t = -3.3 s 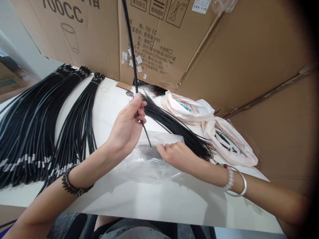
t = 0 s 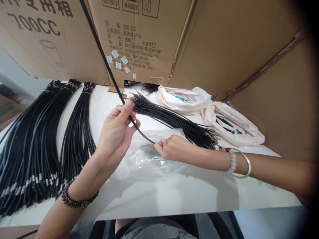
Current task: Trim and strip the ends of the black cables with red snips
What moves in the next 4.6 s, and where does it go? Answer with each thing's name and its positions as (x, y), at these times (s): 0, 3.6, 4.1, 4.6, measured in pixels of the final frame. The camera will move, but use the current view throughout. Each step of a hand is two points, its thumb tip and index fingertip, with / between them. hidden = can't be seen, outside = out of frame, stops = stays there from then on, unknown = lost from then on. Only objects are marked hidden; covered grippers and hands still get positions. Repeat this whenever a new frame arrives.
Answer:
black cable: (113, 78) hidden hidden (136, 143)
right hand: (165, 144)/(163, 148) (160, 169)/(157, 169) (159, 168)/(155, 169) (159, 167)/(158, 168)

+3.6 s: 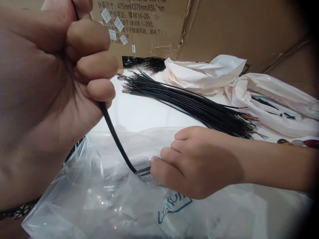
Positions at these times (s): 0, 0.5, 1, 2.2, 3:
black cable: hidden hidden (112, 112) (110, 107) (115, 101)
small snips: (146, 171) (143, 165) (145, 162) (144, 163) (142, 168)

